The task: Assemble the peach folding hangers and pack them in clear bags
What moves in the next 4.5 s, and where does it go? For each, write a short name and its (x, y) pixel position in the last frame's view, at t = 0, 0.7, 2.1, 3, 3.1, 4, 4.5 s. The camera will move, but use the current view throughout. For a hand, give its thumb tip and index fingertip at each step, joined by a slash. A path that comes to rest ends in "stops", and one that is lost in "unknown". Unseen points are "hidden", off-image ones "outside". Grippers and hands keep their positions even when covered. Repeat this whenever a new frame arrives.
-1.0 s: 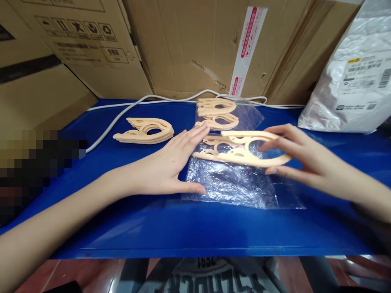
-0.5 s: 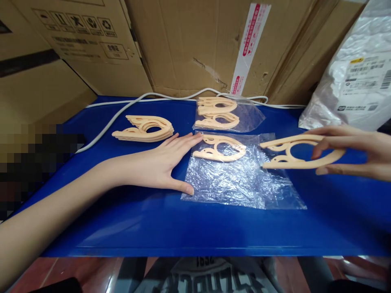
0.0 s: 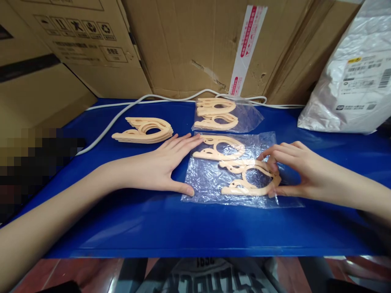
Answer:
peach folding hanger: (270, 165) (230, 182) (220, 178) stops
peach folding hanger: (144, 128) (144, 128) (144, 128) (145, 128) (146, 126) (229, 176) (237, 163)
left hand: (195, 194)/(203, 139) (207, 207)/(214, 149) unknown

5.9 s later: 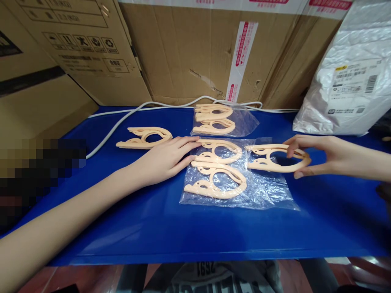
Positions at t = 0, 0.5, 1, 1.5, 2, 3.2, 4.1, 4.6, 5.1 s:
peach folding hanger: (278, 158) (275, 157) (277, 160) (271, 157) (250, 160) (231, 159) (224, 157) stops
clear plastic bag: (236, 173) (236, 173) (236, 173) (235, 170) (238, 174) (243, 178) stops
left hand: (194, 157)/(201, 145) (194, 157)/(201, 145) (194, 157)/(201, 145) (194, 157)/(201, 145) (195, 159)/(203, 148) (201, 160)/(201, 149) (199, 161)/(201, 143) (200, 161)/(200, 142) (198, 165)/(201, 143)
right hand: (291, 172)/(287, 156) (288, 169)/(278, 144) (284, 176)/(270, 145) (277, 172)/(267, 144) (258, 180)/(259, 149) (248, 176)/(241, 141) (246, 167)/(243, 133) (244, 166)/(241, 135) (245, 164)/(242, 137)

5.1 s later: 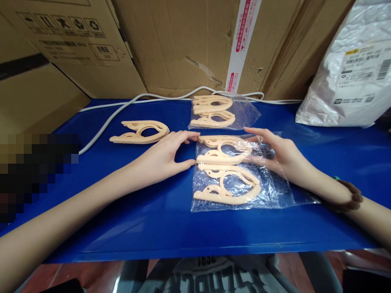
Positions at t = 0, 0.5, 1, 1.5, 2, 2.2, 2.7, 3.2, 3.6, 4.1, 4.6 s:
peach folding hanger: (141, 131) (141, 131) (143, 130) (212, 146) (232, 168) (233, 164) (279, 146) (286, 168) (275, 177) (255, 183) (235, 185)
left hand: (197, 159)/(200, 137) (146, 147)/(149, 105) (141, 139)/(141, 117) (200, 165)/(206, 113) (216, 183)/(228, 139) (219, 184)/(229, 140) (217, 213)/(222, 135) (199, 197)/(218, 150) (186, 188)/(209, 147) (188, 194)/(208, 148) (188, 194)/(209, 150)
right hand: (246, 158)/(243, 130) (246, 157)/(244, 131) (263, 144)/(257, 127) (270, 148)/(263, 127) (261, 165)/(252, 141) (250, 180)/(245, 142) (279, 167)/(273, 122) (296, 179)/(273, 148) (286, 194)/(263, 159) (279, 199)/(255, 155) (263, 199)/(241, 156)

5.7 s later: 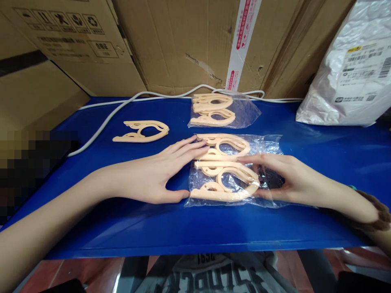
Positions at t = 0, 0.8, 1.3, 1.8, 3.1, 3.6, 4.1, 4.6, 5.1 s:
peach folding hanger: (142, 132) (142, 132) (142, 132) (158, 132) (160, 120) (232, 174) (285, 136) (293, 155) (271, 160)
right hand: (254, 193)/(235, 159) (254, 190)/(236, 164) (267, 163)/(255, 132) (270, 154)/(257, 136) (272, 147)/(263, 133) (243, 199)/(237, 149) (283, 158)/(290, 100) (301, 166)/(282, 129) (280, 173)/(266, 129)

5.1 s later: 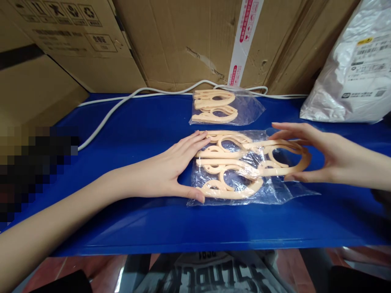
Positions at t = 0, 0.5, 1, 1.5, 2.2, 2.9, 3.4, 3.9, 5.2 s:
peach folding hanger: (225, 144) (225, 144) (225, 144) (225, 144) (225, 144) (225, 144) (231, 140) (257, 144) hidden
peach folding hanger: (276, 158) (251, 159) (239, 159) (226, 162) (225, 150) (225, 150) (233, 160) (258, 165) hidden
clear plastic bag: (246, 168) (246, 168) (245, 168) (240, 167) (254, 167) (240, 165) (240, 166) (265, 172) (225, 102)
right hand: (285, 172)/(271, 125) (277, 172)/(266, 121) (268, 168)/(263, 116) (253, 169)/(251, 124) (279, 132)/(274, 111) (261, 158)/(247, 137) (261, 152)/(251, 144) (294, 154)/(285, 133) (238, 91)/(241, 85)

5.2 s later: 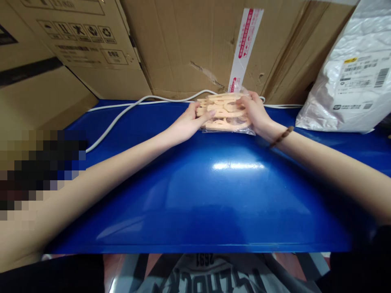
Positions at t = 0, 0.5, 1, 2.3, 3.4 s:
left hand: (213, 113)/(203, 104) (215, 126)/(208, 101) (216, 119)/(210, 104) (220, 168)/(220, 146) (220, 168)/(220, 146)
right hand: (237, 101)/(239, 95) (228, 97)/(226, 97) (224, 84)/(228, 100) (233, 166)/(225, 145) (233, 166)/(226, 145)

